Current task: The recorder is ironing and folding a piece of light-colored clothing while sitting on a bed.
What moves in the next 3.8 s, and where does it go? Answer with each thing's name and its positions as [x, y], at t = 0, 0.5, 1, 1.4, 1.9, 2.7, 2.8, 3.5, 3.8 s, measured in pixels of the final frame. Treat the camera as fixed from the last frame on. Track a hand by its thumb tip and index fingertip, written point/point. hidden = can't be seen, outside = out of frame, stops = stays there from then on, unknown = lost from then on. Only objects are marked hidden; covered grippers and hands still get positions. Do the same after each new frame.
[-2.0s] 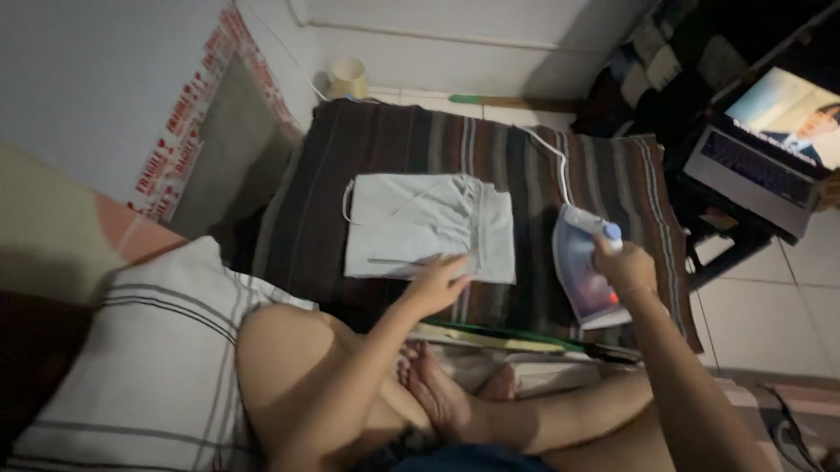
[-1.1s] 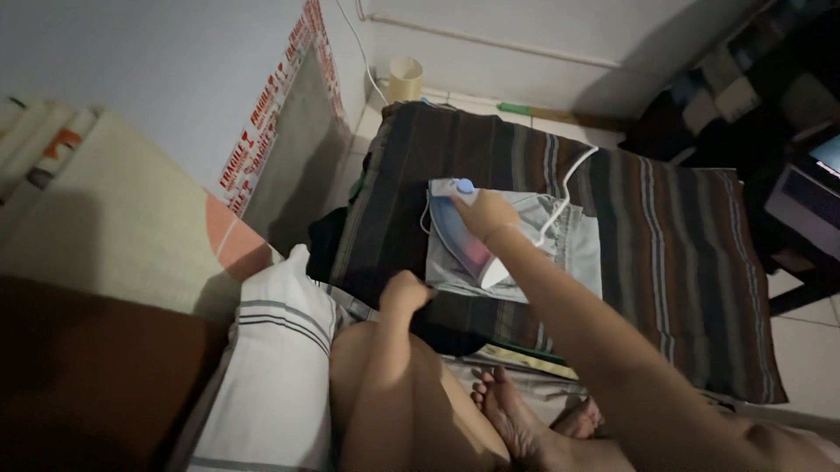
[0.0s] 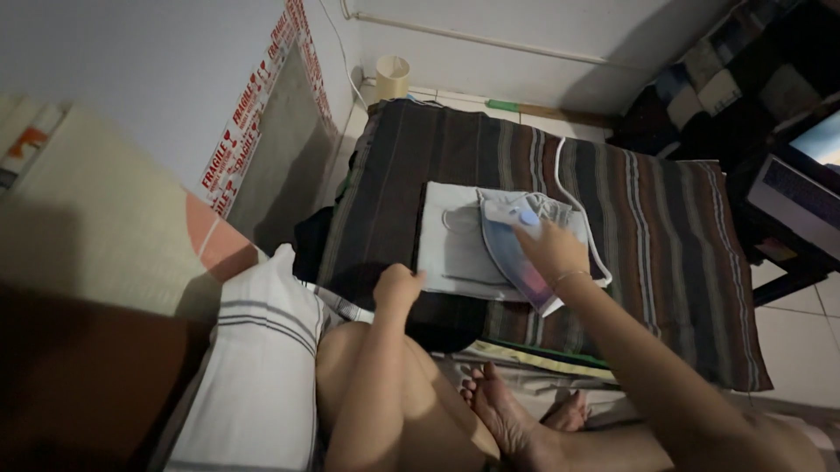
white and blue electric iron: [522, 252] [524, 247] [518, 227] [537, 262] [563, 274] [601, 290] [603, 293] [650, 310] [673, 248]
folded light gray drawstring shorts: [483, 244] [484, 244] [487, 242] [491, 244] [496, 243] [501, 245] [503, 247] [504, 250] [498, 252]
left hand: [424, 270]/[411, 280] [421, 276]/[411, 283] [423, 275]/[411, 283] [424, 277]/[412, 283] [421, 278]/[408, 286] [421, 278]/[405, 269] [441, 272]/[429, 250] [469, 276]/[462, 272] [419, 295]/[407, 281]
right hand: [510, 227]/[537, 240] [510, 224]/[534, 222] [511, 195]/[534, 207] [528, 235]/[552, 243] [558, 247]/[585, 260] [611, 283]/[631, 283] [617, 293]/[633, 289] [668, 315]/[686, 308] [682, 241]/[685, 258]

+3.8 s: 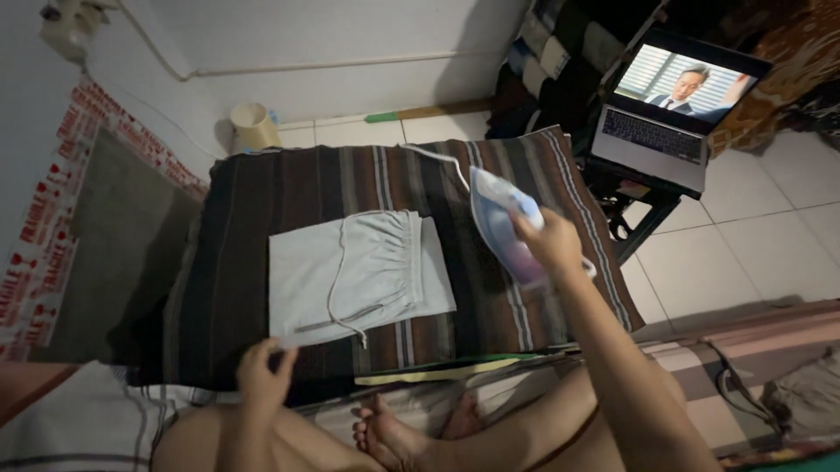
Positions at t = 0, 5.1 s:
white and blue electric iron: [509, 226] [533, 268]
left hand: [298, 342]/[285, 331] [404, 434]/[396, 431]
right hand: [511, 218]/[525, 231] [687, 319]/[688, 309]

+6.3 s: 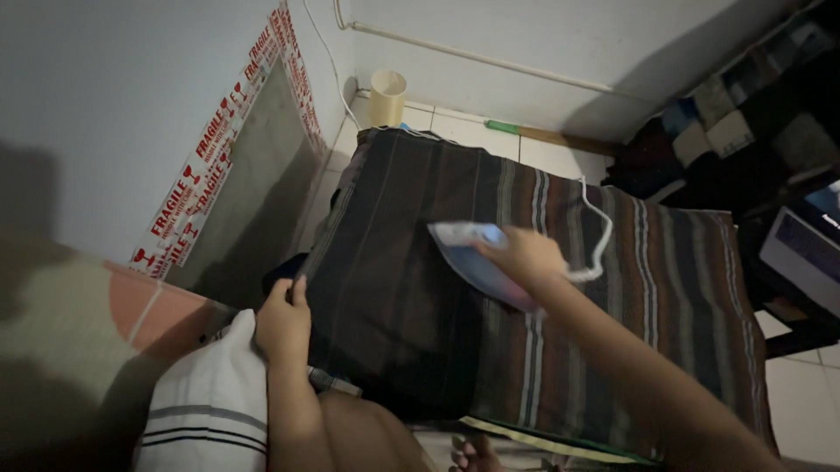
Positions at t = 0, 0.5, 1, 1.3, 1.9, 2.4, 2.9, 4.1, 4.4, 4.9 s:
white and blue electric iron: [488, 262] [502, 308] [492, 356] [397, 311] [554, 395] [406, 332] [617, 391] [689, 405] [699, 396] [745, 373]
dark brown striped cloth: [525, 302] [524, 306] [517, 298] [524, 317] [522, 293] [523, 279] [507, 271] [489, 269] [501, 270] [489, 265]
left hand: [300, 279]/[292, 287] [309, 298]/[289, 307] [308, 326]/[288, 326] [282, 329]/[275, 318] [280, 308]/[272, 319] [275, 303]/[263, 308] [254, 302]/[247, 311] [268, 315]/[243, 319] [270, 311]/[244, 317] [263, 311]/[242, 320]
right hand: [475, 246]/[502, 247] [490, 285]/[519, 290] [487, 353]/[515, 339] [371, 302]/[403, 292] [546, 384]/[573, 373] [376, 341]/[404, 331] [612, 375]/[635, 377] [696, 372]/[717, 394] [704, 369]/[726, 391] [754, 344]/[773, 373]

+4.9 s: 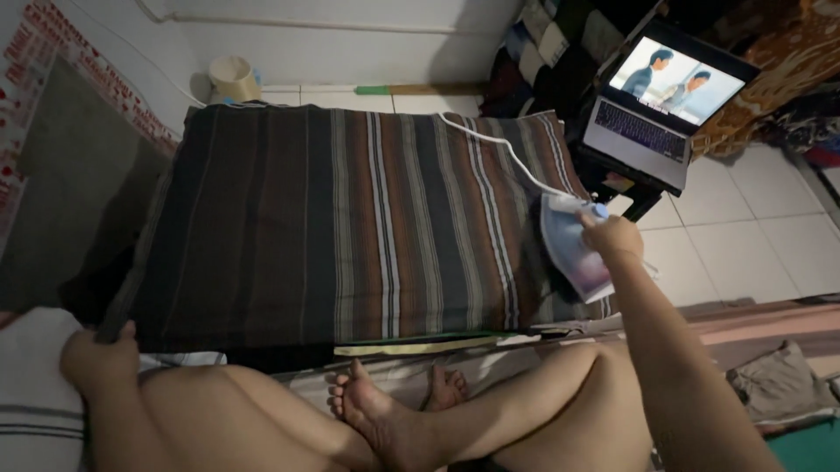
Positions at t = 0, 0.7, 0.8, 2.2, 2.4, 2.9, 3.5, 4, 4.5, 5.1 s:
white and blue electric iron: [579, 244] [590, 239] [595, 241] [380, 209] [353, 184] [375, 153] [460, 205] [461, 148] [520, 225] [523, 151]
left hand: [131, 330]/[108, 345] [394, 340]/[383, 283] [403, 345]/[402, 292] [439, 329]/[442, 309] [438, 329]/[440, 305] [430, 332]/[434, 304] [357, 322]/[302, 275] [362, 332]/[305, 283] [428, 352]/[442, 315] [423, 356]/[434, 336]
right hand: [577, 218]/[599, 237] [591, 210]/[618, 234] [596, 205]/[617, 237] [370, 196]/[400, 188] [343, 174]/[369, 162] [365, 130]/[374, 135] [452, 187]/[482, 193] [462, 128]/[460, 123] [514, 207]/[538, 222] [518, 118]/[536, 134]

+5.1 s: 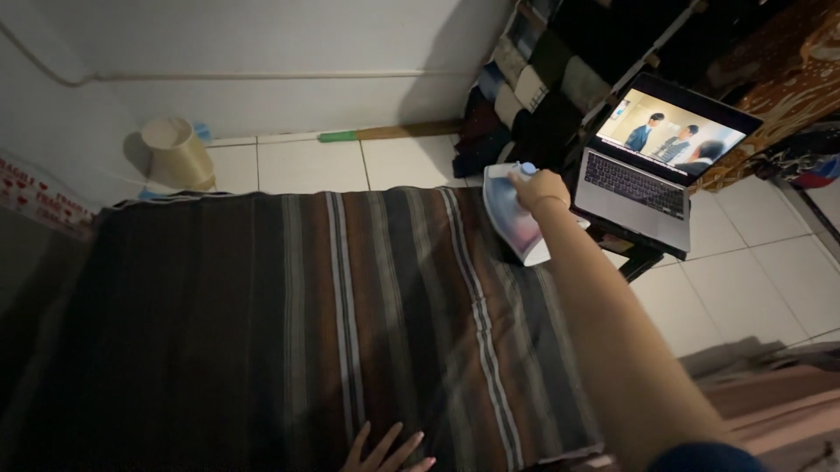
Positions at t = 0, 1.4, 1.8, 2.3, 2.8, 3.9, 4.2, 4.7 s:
white and blue electric iron: [520, 212] [559, 320] [523, 362] [510, 367] [505, 427] outside outside outside
dark brown striped cloth: [322, 328] [322, 328] [322, 328] [322, 328] [354, 337] [354, 331] [352, 321] [345, 313]
left hand: outside/[433, 458] outside/[433, 463] outside outside/[191, 468] outside outside outside outside
right hand: [511, 176]/[533, 191] [565, 306]/[559, 296] [518, 339]/[544, 336] [499, 345]/[523, 339] [493, 416]/[521, 403] outside outside/[503, 470] outside/[374, 470]

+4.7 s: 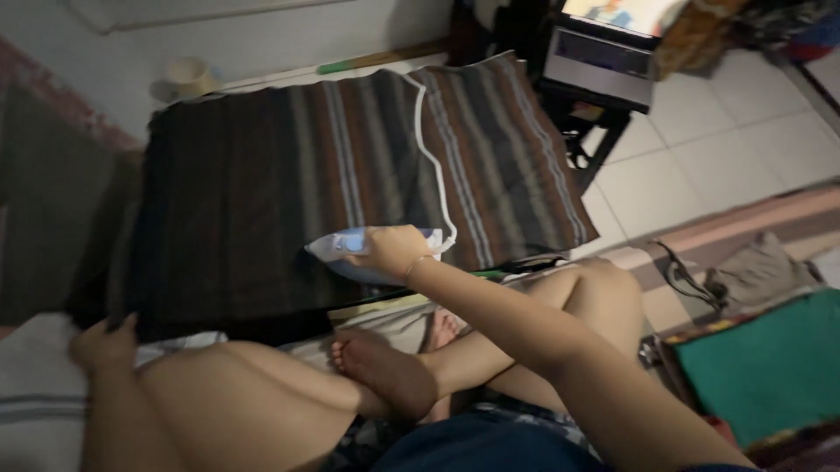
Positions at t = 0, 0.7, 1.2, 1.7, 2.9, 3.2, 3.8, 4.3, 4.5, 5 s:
white and blue electric iron: [369, 254] [534, 184] [547, 173] [539, 170] [611, 74] [518, 143] [499, 144] [528, 127] [528, 145] [530, 143]
dark brown striped cloth: [348, 190] [333, 199] [326, 203] [338, 179] [314, 182] [308, 176] [306, 180] [303, 186] [296, 181] [284, 183]
left hand: [137, 310]/[118, 319] [128, 320]/[108, 331] [113, 332]/[81, 348] [412, 258]/[403, 260] [294, 227]/[291, 230] [313, 206]/[255, 214] [267, 217]/[255, 221] [284, 264]/[267, 270] [286, 248]/[262, 252] [301, 203]/[291, 191]
right hand: [351, 259]/[378, 245] [521, 158]/[550, 170] [540, 143]/[569, 156] [535, 149]/[557, 158] [644, 75]/[628, 84] [533, 133]/[534, 144] [490, 112]/[517, 124] [531, 139]/[538, 138] [525, 158]/[529, 159] [523, 175]/[536, 160]

